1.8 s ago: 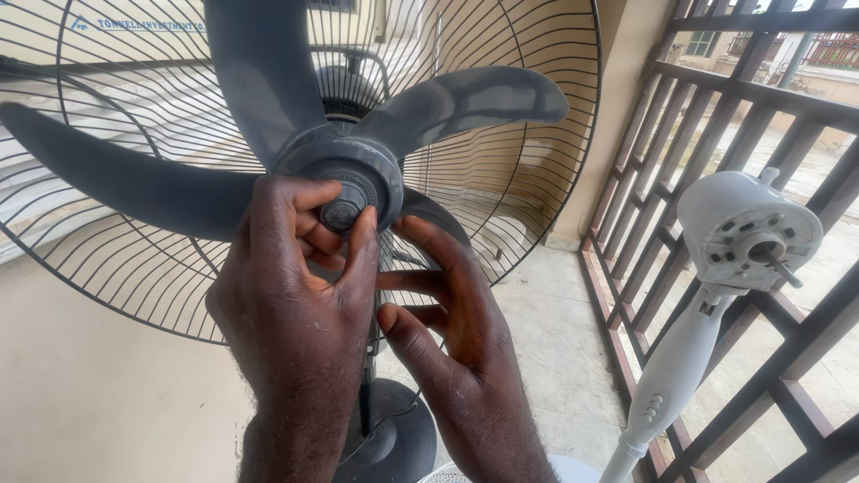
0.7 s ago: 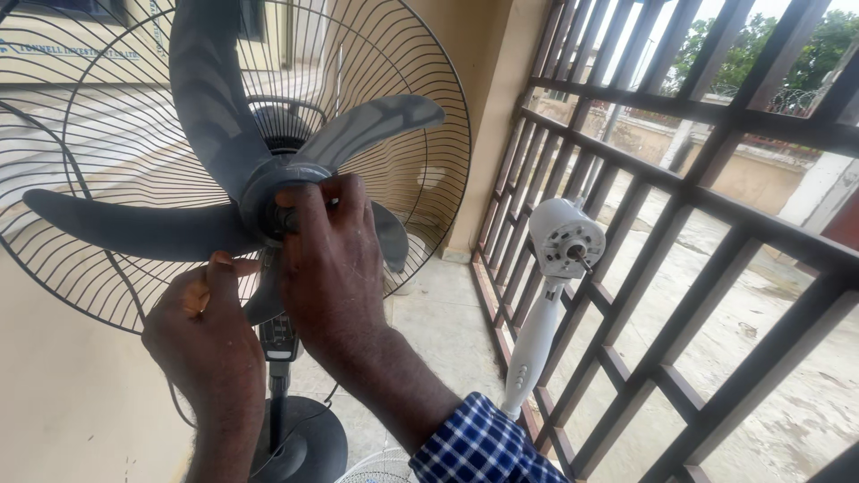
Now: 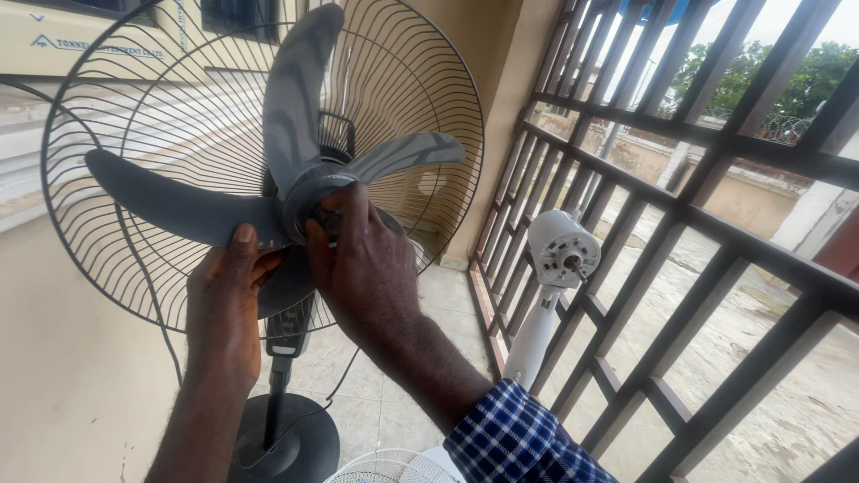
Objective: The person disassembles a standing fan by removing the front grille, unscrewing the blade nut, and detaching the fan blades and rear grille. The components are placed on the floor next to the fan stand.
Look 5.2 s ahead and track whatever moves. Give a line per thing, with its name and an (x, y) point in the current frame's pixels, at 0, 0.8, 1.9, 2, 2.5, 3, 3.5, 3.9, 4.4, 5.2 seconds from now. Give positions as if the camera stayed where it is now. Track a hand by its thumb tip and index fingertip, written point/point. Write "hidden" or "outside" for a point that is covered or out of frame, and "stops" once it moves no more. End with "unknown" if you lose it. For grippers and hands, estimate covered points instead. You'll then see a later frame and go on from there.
black round blade nut: (323, 221) (328, 240) (325, 236) (326, 235) (330, 234) (328, 228) stops
left hand: (241, 232)/(267, 238) (243, 250)/(269, 254) (257, 249)/(278, 256) (256, 249)/(279, 257) (251, 254)/(268, 262) (254, 253)/(274, 246) (254, 251)/(279, 248) (255, 252)/(281, 244) (256, 253)/(281, 246) (249, 255)/(275, 251)
right hand: (312, 228)/(337, 204) (315, 240)/(336, 218) (321, 239)/(334, 219) (320, 239)/(334, 218) (319, 234)/(335, 222) (312, 224)/(342, 223) (315, 236)/(347, 219) (331, 219)/(341, 247) (318, 239)/(349, 209) (309, 239)/(344, 215)

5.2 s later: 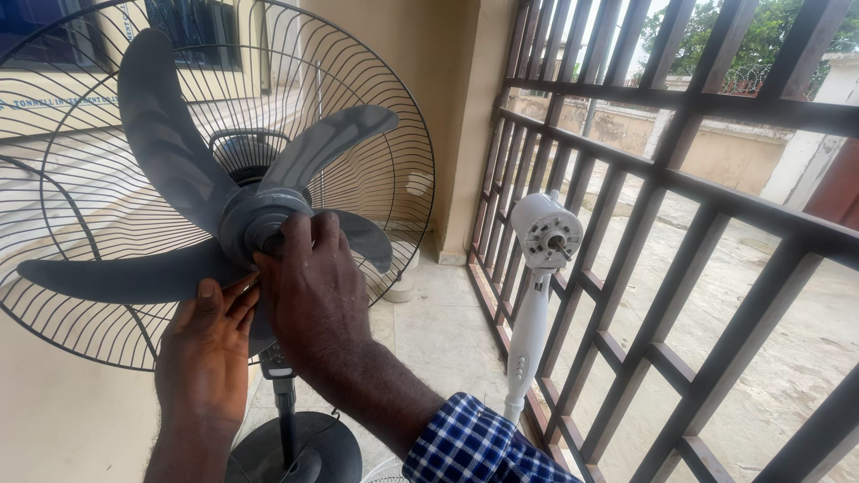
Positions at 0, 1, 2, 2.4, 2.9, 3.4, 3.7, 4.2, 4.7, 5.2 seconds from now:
black round blade nut: (272, 241) (275, 233) (268, 236) (272, 245) (274, 236) (264, 235) (268, 233) (270, 220) (269, 223) (281, 224)
left hand: (200, 285)/(234, 276) (202, 284)/(236, 271) (193, 286)/(235, 273) (198, 287)/(238, 278) (203, 283)/(234, 268) (202, 285)/(236, 267) (207, 273)/(228, 268) (223, 263)/(221, 273) (238, 262)/(233, 258) (253, 258)/(238, 253)
right hand: (258, 259)/(293, 228) (270, 224)/(280, 265) (267, 232)/(294, 252) (258, 259)/(293, 229) (262, 236)/(297, 255) (251, 246)/(287, 225) (246, 237)/(289, 229) (237, 254)/(294, 209) (252, 234)/(302, 213) (263, 239)/(311, 211)

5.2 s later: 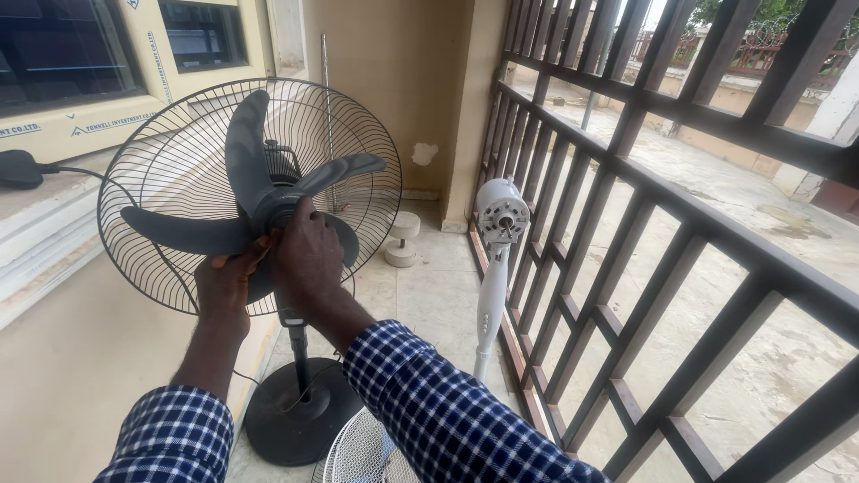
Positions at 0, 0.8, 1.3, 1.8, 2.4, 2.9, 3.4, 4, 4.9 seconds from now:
black round blade nut: (282, 223) (288, 224) (289, 222) (291, 220) (291, 224) (291, 230) (305, 300) (381, 387) (431, 467)
left hand: (265, 244)/(255, 240) (265, 247)/(255, 244) (261, 246)/(255, 241) (263, 245)/(258, 241) (264, 245)/(261, 243) (261, 248)/(256, 258) (294, 292)/(296, 287) (364, 383)/(365, 383) (377, 443)/(382, 458)
right hand: (271, 233)/(303, 212) (279, 220)/(301, 238) (269, 239)/(302, 206) (277, 228)/(310, 220) (278, 229)/(313, 229) (284, 229)/(309, 230) (310, 293)/(315, 286) (384, 386)/(381, 385) (437, 461)/(431, 462)

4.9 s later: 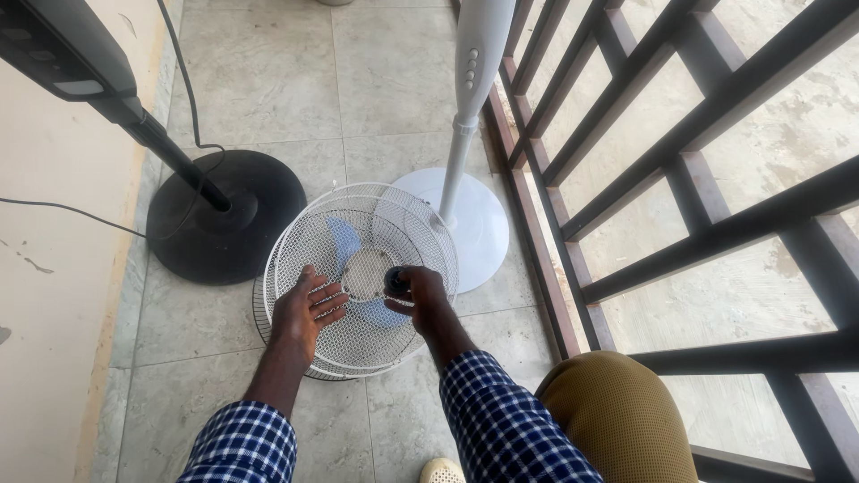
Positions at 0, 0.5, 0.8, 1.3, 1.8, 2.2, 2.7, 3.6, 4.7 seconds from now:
black round blade nut: (397, 280) (340, 359) (340, 359) (340, 359) (340, 359) hidden hidden hidden hidden
left hand: (307, 268)/(324, 279) (298, 263)/(313, 275) (283, 258)/(304, 270) (161, 225)/(217, 232) unknown
right hand: (405, 275)/(397, 273) (408, 285)/(412, 276) (397, 278)/(396, 266) (355, 235)/(338, 232) unknown

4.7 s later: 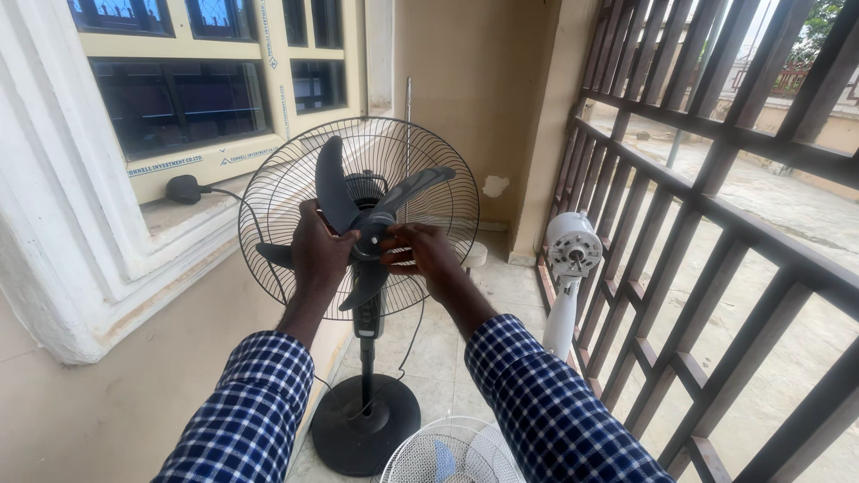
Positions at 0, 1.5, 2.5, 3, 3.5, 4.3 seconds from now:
dark grey five-blade fan propeller: (372, 236) (375, 237) (371, 237) (371, 236) (375, 238) (383, 261)
left hand: (357, 226)/(326, 205) (285, 193)/(299, 195) (354, 232)/(335, 233) (367, 245)/(333, 235) (369, 247)/(337, 235) (360, 243)/(345, 246)
right hand: (398, 225)/(387, 235) (448, 183)/(410, 196) (381, 237)/(384, 231) (376, 246)/(385, 229) (378, 247)/(386, 232) (405, 251)/(402, 246)

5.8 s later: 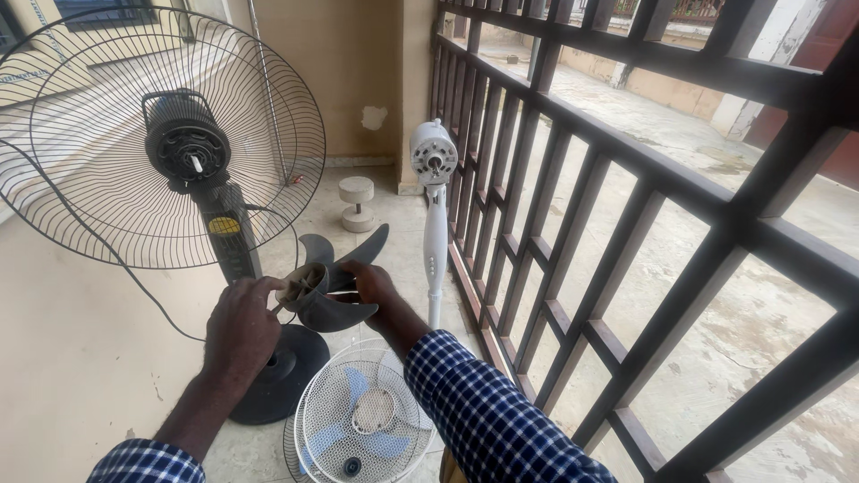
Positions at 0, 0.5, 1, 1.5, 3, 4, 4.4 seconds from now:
dark grey five-blade fan propeller: (307, 287) (322, 318) (345, 374) (365, 406) (350, 426) stops
left hand: (271, 315)/(279, 286) (296, 336)/(279, 341) (319, 383)/(301, 370) (338, 418)/(324, 402) (334, 450)/(316, 423) (272, 339)/(273, 337) (194, 260)/(207, 261)
right hand: (346, 263)/(334, 272) (362, 303)/(353, 309) (379, 385)/(372, 399) (387, 434)/(378, 434) (363, 444)/(362, 446) (353, 334)/(344, 340) (291, 256)/(281, 257)

